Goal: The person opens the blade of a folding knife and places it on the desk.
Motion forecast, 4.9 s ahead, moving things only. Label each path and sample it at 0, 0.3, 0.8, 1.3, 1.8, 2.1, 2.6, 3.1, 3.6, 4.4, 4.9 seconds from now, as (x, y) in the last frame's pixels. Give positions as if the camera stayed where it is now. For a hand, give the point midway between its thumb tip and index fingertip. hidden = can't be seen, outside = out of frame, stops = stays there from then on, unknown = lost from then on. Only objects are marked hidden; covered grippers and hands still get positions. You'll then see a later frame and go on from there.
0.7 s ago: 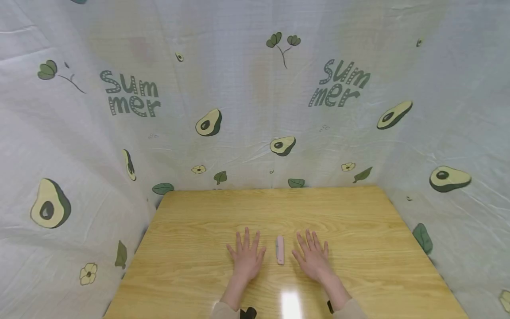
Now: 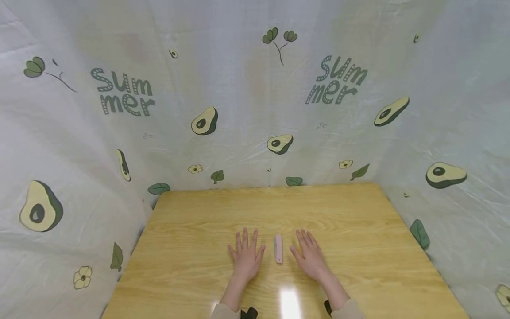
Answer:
pink folding knife: (279, 249) (279, 249) (279, 249) (279, 249) (280, 249) (281, 248) (284, 248) (282, 248) (281, 247) (282, 239) (278, 232)
left hand: (261, 241) (260, 241) (256, 238) (265, 238) (274, 239) (277, 242) (282, 243) (280, 241) (277, 239) (263, 231) (256, 232)
right hand: (296, 241) (300, 240) (303, 238) (295, 240) (288, 239) (287, 239) (286, 238) (283, 238) (286, 239) (300, 232) (302, 233)

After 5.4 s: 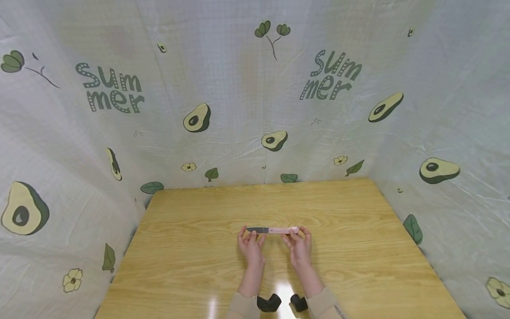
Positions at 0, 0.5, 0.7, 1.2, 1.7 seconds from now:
left hand: (250, 232) (250, 231) (250, 231) (251, 237) (253, 243)

